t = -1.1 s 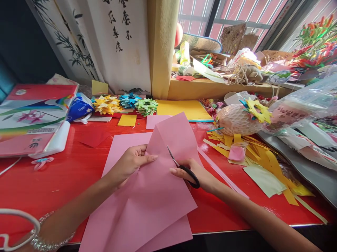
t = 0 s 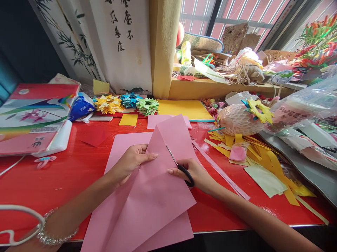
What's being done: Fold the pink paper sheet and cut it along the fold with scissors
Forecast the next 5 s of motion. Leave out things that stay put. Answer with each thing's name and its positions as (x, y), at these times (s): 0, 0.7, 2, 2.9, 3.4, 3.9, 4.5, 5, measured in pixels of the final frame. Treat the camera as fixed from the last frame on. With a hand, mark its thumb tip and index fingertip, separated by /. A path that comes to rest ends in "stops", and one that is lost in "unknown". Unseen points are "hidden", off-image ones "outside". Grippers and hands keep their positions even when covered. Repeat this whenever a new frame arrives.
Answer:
pink paper sheet: (155, 185) (148, 180) (149, 186) (157, 194) (157, 194) (157, 194) (158, 199) (159, 201)
black-handled scissors: (180, 167) (200, 143) (183, 170) (180, 170) stops
left hand: (160, 154)/(163, 149) (154, 151)/(157, 144) (156, 151)/(159, 149) (163, 159)/(168, 156) (165, 159)/(169, 157) (164, 158)/(168, 157) (166, 162)/(170, 163) (167, 164)/(170, 166)
right hand: (169, 173)/(183, 176) (189, 143)/(185, 142) (171, 175)/(178, 184) (167, 173)/(179, 182) (167, 175)/(179, 181) (166, 174)/(183, 178) (167, 173)/(182, 178) (168, 171)/(179, 178)

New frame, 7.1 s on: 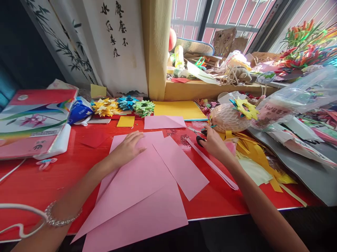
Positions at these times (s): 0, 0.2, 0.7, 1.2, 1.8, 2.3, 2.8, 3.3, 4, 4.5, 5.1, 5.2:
pink paper sheet: (134, 178) (134, 180) (141, 188) (148, 177) (163, 164) (171, 165) (152, 146) (164, 152) (158, 133) (173, 149) (178, 157) (177, 160)
left hand: (145, 147)/(146, 136) (140, 148)/(152, 148) (135, 141)/(133, 145) (135, 139)/(129, 142) (146, 143)/(148, 133) (150, 148)/(154, 145) (138, 136)/(139, 137) (139, 145)/(147, 136) (135, 137)/(132, 148) (153, 157)/(162, 141) (173, 185)/(189, 180) (177, 197)/(192, 182)
right hand: (201, 139)/(204, 127) (199, 142)/(199, 137) (180, 148)/(171, 151) (180, 148)/(177, 150) (190, 134)/(190, 127) (188, 139)/(183, 139) (190, 135)/(179, 130) (186, 138)/(187, 145) (196, 128)/(191, 127) (186, 138)/(185, 133) unknown

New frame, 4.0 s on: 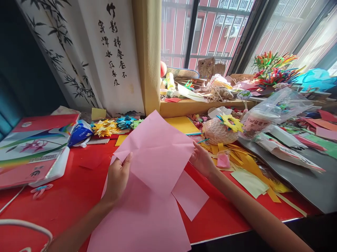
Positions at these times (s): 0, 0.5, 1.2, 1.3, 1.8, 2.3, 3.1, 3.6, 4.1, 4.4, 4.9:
pink paper sheet: (155, 150) (171, 165) (175, 173) (175, 176) (168, 203) (167, 208) (163, 209) (166, 210) (171, 209) stops
left hand: (133, 156)/(131, 168) (151, 175)/(159, 159) (172, 204)/(188, 197) (177, 218)/(190, 198) (150, 160)/(150, 157) (153, 164)/(153, 161) (154, 167)/(151, 161) (153, 165)/(149, 158) (152, 164)/(149, 157) (153, 165)/(155, 168) (150, 162)/(154, 163)
right hand: (190, 144)/(185, 142) (182, 154)/(181, 149) unknown

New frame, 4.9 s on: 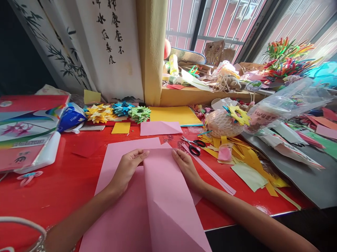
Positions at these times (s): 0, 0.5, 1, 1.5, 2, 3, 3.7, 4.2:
pink paper sheet: (170, 200) (169, 200) (169, 202) (164, 204) (166, 206) (163, 161) (168, 128) (154, 155)
left hand: (149, 153)/(153, 154) (147, 151)/(151, 155) (148, 153)/(150, 156) (146, 152)/(150, 155) (141, 149)/(146, 145) (148, 155)/(151, 156) (152, 158)/(154, 161) (142, 148)/(147, 149)
right hand: (174, 152)/(173, 160) (173, 151)/(173, 160) (175, 151)/(171, 158) (162, 142)/(160, 144) (140, 144)/(142, 149) (150, 116)/(154, 120) (165, 88)/(171, 90) (131, 191)/(136, 190)

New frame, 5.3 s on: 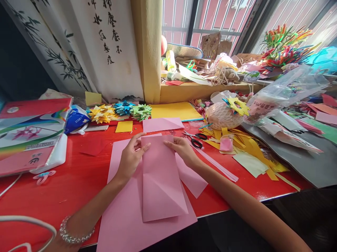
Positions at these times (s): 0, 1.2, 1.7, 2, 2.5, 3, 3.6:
pink paper sheet: (162, 178) (175, 180) (171, 182) (171, 181) (171, 181) (170, 182) (167, 182)
left hand: (150, 144)/(148, 135) (151, 145)/(145, 154) (150, 144)/(145, 151) (150, 145)/(145, 152) (151, 145)/(144, 153) (152, 147)/(146, 143) (151, 147)/(145, 150)
right hand: (166, 141)/(170, 148) (169, 136)/(168, 144) (168, 138)/(165, 142) (169, 137)/(166, 143) stops

